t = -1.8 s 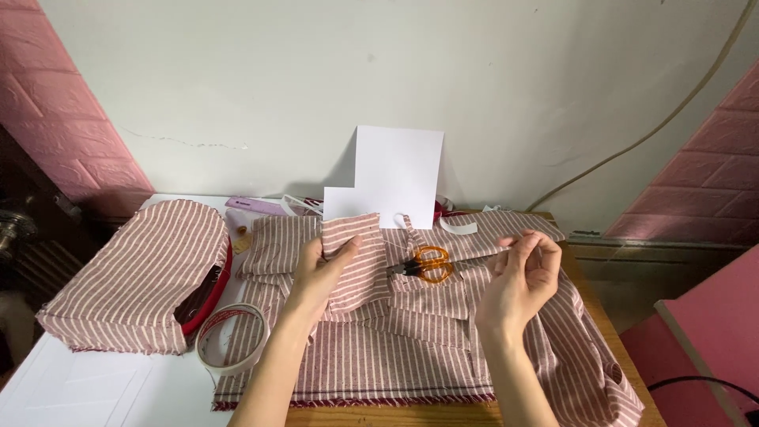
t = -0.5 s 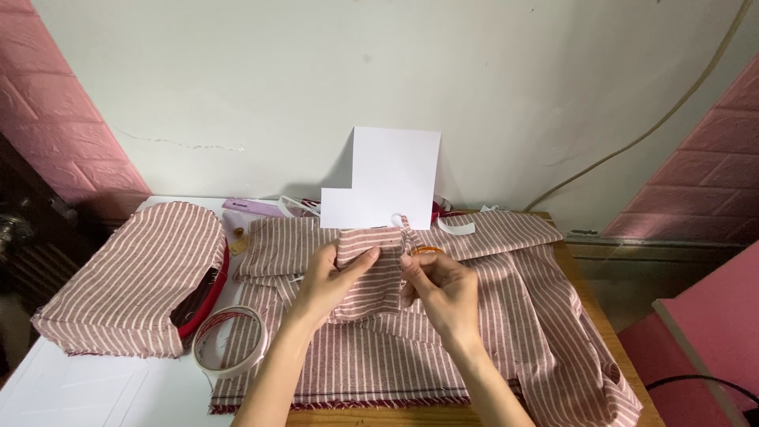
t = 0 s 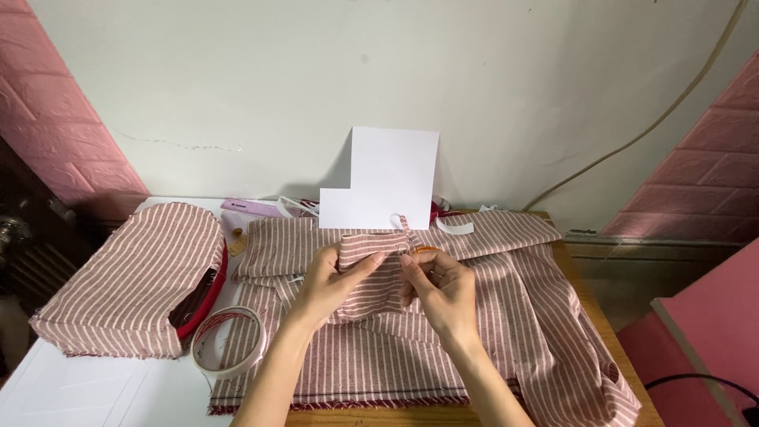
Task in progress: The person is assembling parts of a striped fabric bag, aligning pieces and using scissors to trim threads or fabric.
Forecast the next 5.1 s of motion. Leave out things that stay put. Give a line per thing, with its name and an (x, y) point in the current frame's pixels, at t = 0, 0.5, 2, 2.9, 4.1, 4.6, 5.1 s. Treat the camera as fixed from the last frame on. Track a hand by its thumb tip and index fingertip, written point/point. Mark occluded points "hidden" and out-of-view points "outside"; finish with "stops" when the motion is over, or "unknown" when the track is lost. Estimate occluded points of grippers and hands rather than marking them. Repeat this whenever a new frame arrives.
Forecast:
small striped fabric pouch: (372, 278) (374, 279) (380, 294) (378, 292) (373, 297) stops
sewing needle with thread: (404, 251) (407, 253) (425, 258) (479, 231) (411, 260) (407, 263) (405, 262)
left hand: (381, 261)/(382, 262) (384, 261)/(384, 261) (382, 278)/(387, 267) (388, 280)/(389, 270) (386, 274)/(384, 270) (392, 272)/(390, 263) (391, 269)/(386, 260)
right hand: (405, 260)/(405, 266) (403, 260)/(404, 269) (451, 245)/(438, 246) (480, 242)/(481, 235) (414, 266)/(410, 265) stops

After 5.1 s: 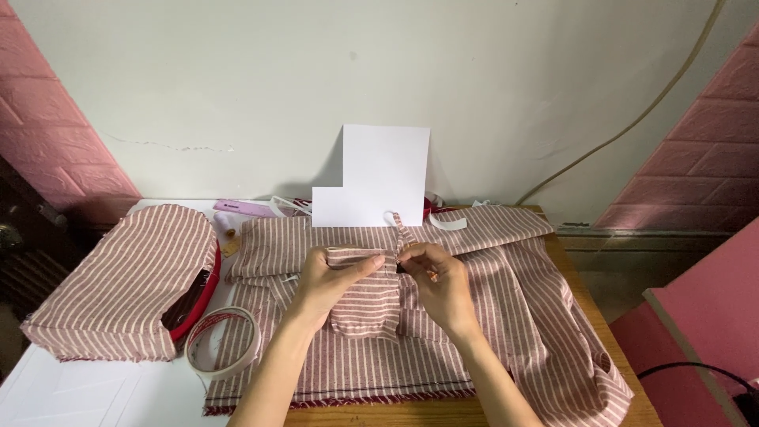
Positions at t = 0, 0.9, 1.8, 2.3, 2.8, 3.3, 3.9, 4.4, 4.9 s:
small striped fabric pouch: (365, 294) (365, 295) (363, 295) (344, 285) (359, 286) (359, 286) (358, 288) (361, 290) (356, 281)
sewing needle with thread: (396, 260) (396, 262) (386, 259) (541, 214) (389, 253) (385, 255) (385, 257) (390, 257) (410, 259)
left hand: (382, 267)/(377, 258) (384, 267)/(380, 258) (385, 270)/(381, 263) (355, 254)/(351, 246) (371, 252)/(372, 246) (376, 257)/(374, 245) (377, 259)/(375, 247) (373, 256)/(374, 245) (368, 250)/(364, 239)
right hand: (402, 265)/(398, 261) (399, 268)/(394, 267) (388, 267)/(386, 258) (538, 220)/(532, 215) (396, 262)/(391, 261) (387, 266)/(384, 266) (388, 264)/(385, 267) (397, 268)/(391, 268) (420, 270)/(415, 272)

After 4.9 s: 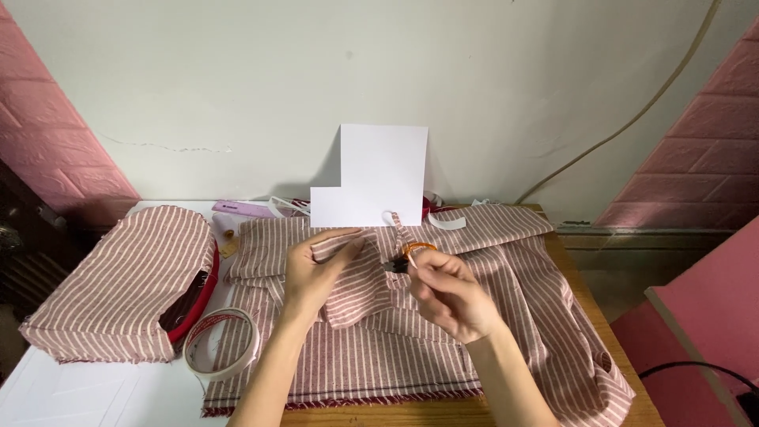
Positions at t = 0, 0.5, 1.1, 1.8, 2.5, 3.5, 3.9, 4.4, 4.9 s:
small striped fabric pouch: (355, 281) (368, 291) (367, 290) (369, 304) (363, 291) (368, 295) stops
sewing needle with thread: (409, 259) (389, 255) (391, 254) (462, 235) (485, 218) (399, 264) stops
left hand: (367, 249)/(363, 238) (379, 258)/(379, 246) (378, 264)/(384, 254) (388, 272)/(390, 263) (376, 263)/(379, 253) (386, 272)/(386, 261) stops
right hand: (419, 270)/(414, 272) (397, 265)/(390, 263) (395, 260)/(392, 262) (472, 229)/(456, 234) (490, 223)/(484, 220) (406, 264)/(400, 264) stops

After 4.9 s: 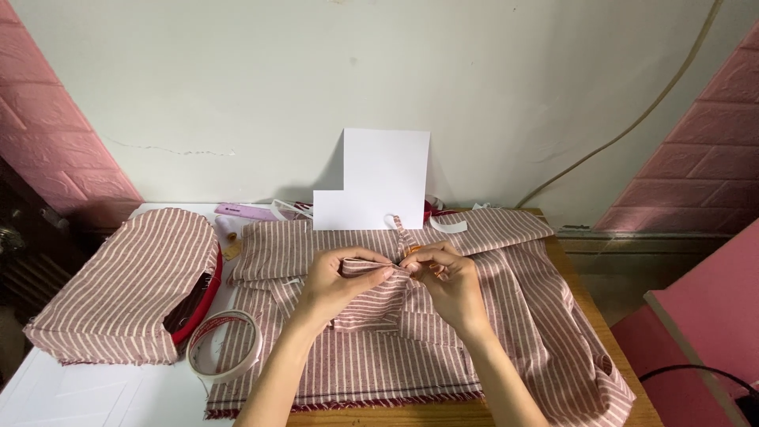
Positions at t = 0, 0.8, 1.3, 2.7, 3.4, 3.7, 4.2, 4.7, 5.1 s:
small striped fabric pouch: (372, 298) (371, 295) (366, 303) (354, 288) (348, 293) (352, 291) (367, 293) stops
sewing needle with thread: (400, 266) (395, 254) (385, 267) (458, 239) (454, 243) (410, 259) (388, 259) stops
left hand: (390, 276)/(389, 262) (382, 272)/(378, 273) (394, 270)/(379, 282) (361, 255)/(352, 264) (369, 264)/(357, 264) (372, 257)/(362, 259) (383, 261)/(382, 250) (383, 259)/(381, 249) (384, 265)/(385, 254)
right hand: (406, 268)/(402, 263) (410, 266)/(406, 220) (399, 272)/(388, 271) (462, 241)/(462, 229) (453, 247)/(455, 236) (425, 257)/(420, 249) (389, 267)/(388, 266) (391, 263)/(390, 266) (395, 268)/(391, 269)

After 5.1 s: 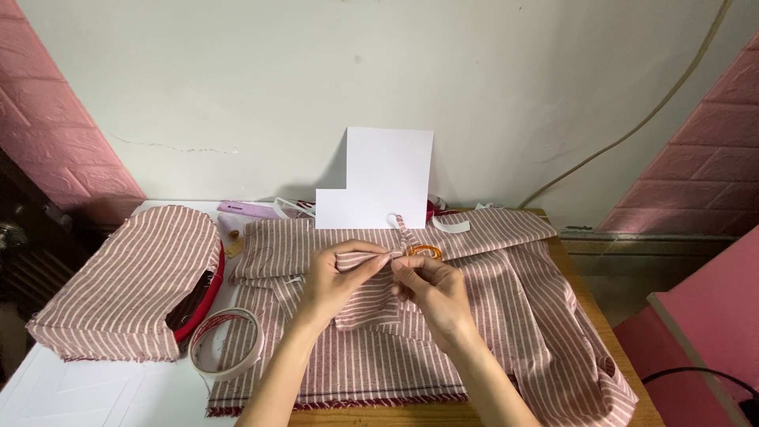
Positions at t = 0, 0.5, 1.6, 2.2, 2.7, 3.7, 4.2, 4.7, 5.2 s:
sewing needle with thread: (393, 256) (401, 258) (395, 257) (393, 260) (402, 265) (472, 230) (389, 259) (391, 259) (397, 256)
left hand: (386, 264)/(386, 253) (397, 271)/(399, 261) (385, 257)/(383, 248) (387, 262)/(386, 254) (398, 280)/(399, 270) (382, 264)/(381, 254) (384, 258)/(382, 248) (384, 258)/(384, 247) (392, 263)/(393, 256)
right hand: (397, 267)/(392, 268) (412, 256)/(400, 257) (396, 271)/(394, 265) (394, 270)/(394, 270) (410, 260)/(403, 256) (476, 233)/(472, 234) (394, 267)/(390, 267) stops

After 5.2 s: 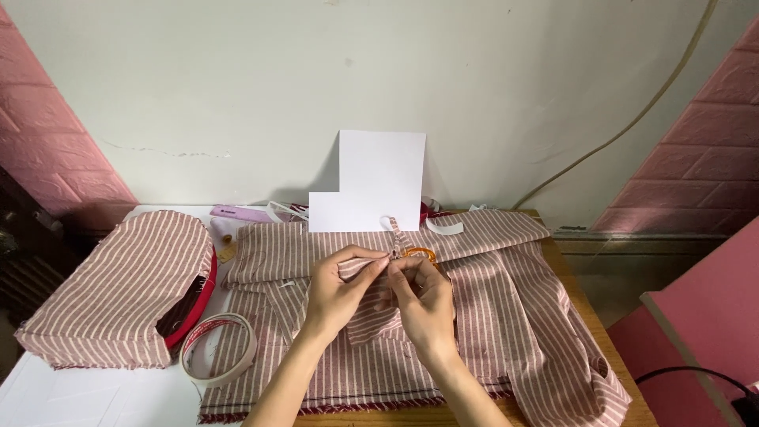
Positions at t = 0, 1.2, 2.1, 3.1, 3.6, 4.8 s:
small striped fabric pouch: (372, 302) (363, 314) (365, 316) (360, 303) (365, 302) (370, 301)
sewing needle with thread: (390, 259) (406, 259) (424, 252) (436, 242) (379, 270) (380, 273)
left hand: (385, 266)/(386, 259) (375, 283)/(382, 256) (386, 276)/(379, 247) (377, 271)/(375, 253) stops
right hand: (392, 270)/(388, 271) (412, 268)/(409, 257) (433, 250)/(426, 252) (449, 248)/(443, 238) (384, 281)/(378, 277) (385, 284)/(387, 275)

